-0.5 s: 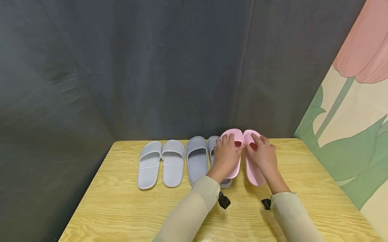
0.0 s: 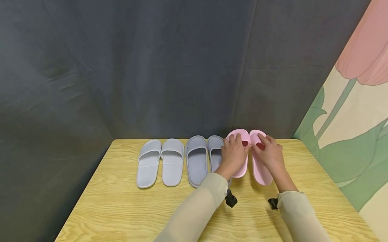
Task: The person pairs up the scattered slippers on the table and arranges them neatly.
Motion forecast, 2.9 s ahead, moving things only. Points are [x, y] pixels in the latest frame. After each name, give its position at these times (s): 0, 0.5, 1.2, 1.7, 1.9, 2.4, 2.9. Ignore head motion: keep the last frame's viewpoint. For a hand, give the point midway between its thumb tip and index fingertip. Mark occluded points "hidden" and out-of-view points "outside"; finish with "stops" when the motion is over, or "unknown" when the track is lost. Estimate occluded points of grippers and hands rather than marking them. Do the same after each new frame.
pink slipper: [238, 153] [242, 155] [244, 159] [244, 161] stops
pink slipper: [261, 157] [265, 159] [267, 163] stops
left hand: [249, 141] [253, 143] [255, 148] [255, 151] stops
right hand: [261, 140] [264, 142] [265, 146] stops

